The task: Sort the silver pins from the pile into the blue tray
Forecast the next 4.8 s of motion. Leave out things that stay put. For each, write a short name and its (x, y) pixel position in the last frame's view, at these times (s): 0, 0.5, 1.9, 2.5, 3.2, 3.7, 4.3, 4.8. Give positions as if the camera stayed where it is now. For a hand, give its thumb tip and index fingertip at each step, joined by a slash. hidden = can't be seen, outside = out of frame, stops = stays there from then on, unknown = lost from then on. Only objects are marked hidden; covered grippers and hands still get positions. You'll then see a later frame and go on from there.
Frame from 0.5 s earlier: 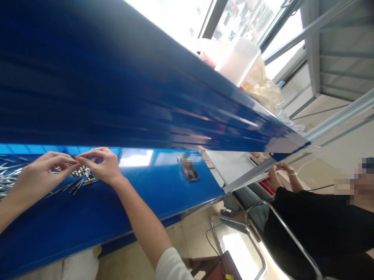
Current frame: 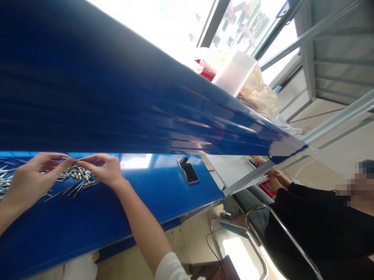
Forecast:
left hand: (75, 163)/(66, 158) (61, 155)/(66, 158) (83, 166)/(77, 161) (81, 163)/(74, 161) (81, 166)/(75, 161) (80, 166)/(73, 159) (81, 169)/(77, 164) (78, 168)/(73, 163)
right hand: (77, 163)/(77, 159) (153, 146)/(156, 147) (83, 163)/(84, 162) (85, 163)/(85, 159) (86, 163)/(86, 160) (83, 164)/(84, 159) (87, 163)/(85, 160) (87, 164)/(87, 161)

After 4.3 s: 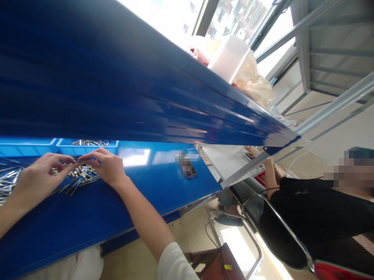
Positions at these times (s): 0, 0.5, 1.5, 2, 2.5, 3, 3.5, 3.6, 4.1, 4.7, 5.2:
thin silver pin: (77, 160) (78, 160) (78, 161) (81, 157) (84, 157) (89, 159) hidden hidden hidden hidden hidden
left hand: (77, 167)/(73, 162) (75, 166)/(68, 162) (76, 162)/(69, 157) (78, 161)/(73, 157) (83, 163)/(78, 160) (88, 165)/(86, 164) (96, 173)/(96, 169) (98, 175)/(98, 170) (91, 169)/(92, 171) (80, 163)/(83, 160) (123, 186)/(129, 181)
right hand: (83, 161)/(81, 158) (84, 162)/(83, 159) (78, 168)/(78, 164) (86, 158)/(85, 154) (87, 156)/(86, 153) (89, 156)/(90, 157) (112, 149)/(110, 148) (110, 149)/(109, 147) (99, 171)/(104, 163) (101, 164)/(104, 164) (108, 163)/(108, 164)

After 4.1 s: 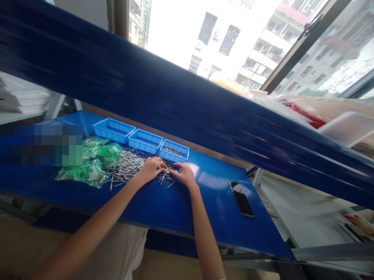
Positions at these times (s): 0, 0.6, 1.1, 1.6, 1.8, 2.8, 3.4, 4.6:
thin silver pin: hidden hidden hidden hidden hidden (170, 162) (181, 157) hidden
left hand: (167, 168)/(166, 170) (163, 161)/(164, 160) (182, 191)/(186, 188) (177, 180)/(178, 178) (170, 172)/(173, 172) (168, 160)/(167, 162) (165, 162)/(166, 159) (167, 170)/(172, 170)
right hand: (170, 171)/(172, 166) (172, 166)/(172, 167) (175, 167)/(174, 168) (178, 165)/(177, 166) (177, 164)/(177, 167) (172, 163)/(172, 165) (183, 156)/(179, 157) (176, 169)/(174, 168)

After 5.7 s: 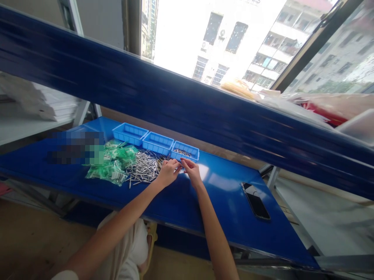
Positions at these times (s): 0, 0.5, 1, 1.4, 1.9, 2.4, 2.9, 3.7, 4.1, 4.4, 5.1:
left hand: (181, 167)/(182, 168) (178, 161)/(178, 164) (181, 168)/(181, 169) (174, 162)/(173, 163) (177, 167)/(177, 167) (178, 163)/(178, 161) (174, 159)/(175, 161) (172, 158)/(171, 160) (169, 157)/(168, 162) (170, 158)/(168, 162) (174, 163)/(175, 162)
right hand: (182, 161)/(180, 160) (183, 161)/(181, 164) (193, 156)/(192, 152) (182, 169)/(186, 166) (182, 167)/(182, 166) (182, 162)/(182, 161) (177, 165)/(175, 163) (179, 162)/(178, 166) (191, 154)/(185, 150) (181, 161)/(182, 160) (181, 162)/(180, 162)

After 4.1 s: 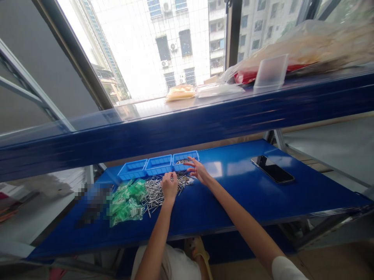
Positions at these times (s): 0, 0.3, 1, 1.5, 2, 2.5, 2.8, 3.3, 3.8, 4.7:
left hand: (174, 172)/(177, 177) (176, 173)/(177, 176) (182, 175)/(183, 174) (186, 174)/(187, 177) (183, 171)/(185, 171) (186, 175)/(185, 173) (189, 179)/(188, 178) (188, 177)/(188, 177) (183, 173)/(184, 171) (186, 176)/(187, 177)
right hand: (191, 159)/(186, 158) (187, 170)/(188, 168) (188, 171)/(188, 171) (184, 172)/(184, 172) (188, 169)/(187, 169) (189, 162)/(188, 156) (188, 176)/(189, 171) (192, 176)/(191, 176) (186, 177)/(186, 176) (185, 175)/(186, 175)

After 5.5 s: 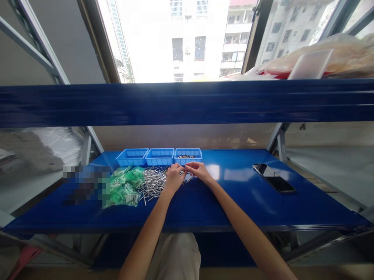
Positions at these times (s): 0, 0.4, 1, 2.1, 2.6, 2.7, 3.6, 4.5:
left hand: (187, 171)/(187, 173) (186, 170)/(186, 170) (172, 164)/(174, 164) (184, 171)/(187, 171) (185, 171)/(188, 170) (185, 170)/(188, 171) (185, 172)/(187, 169) (183, 168)/(184, 169)
right hand: (186, 167)/(185, 167) (185, 166)/(186, 166) (186, 159)/(186, 155) (186, 172)/(188, 170) (188, 172)/(187, 171) (187, 172)/(187, 171) (187, 172)/(188, 171) (186, 169)/(187, 169)

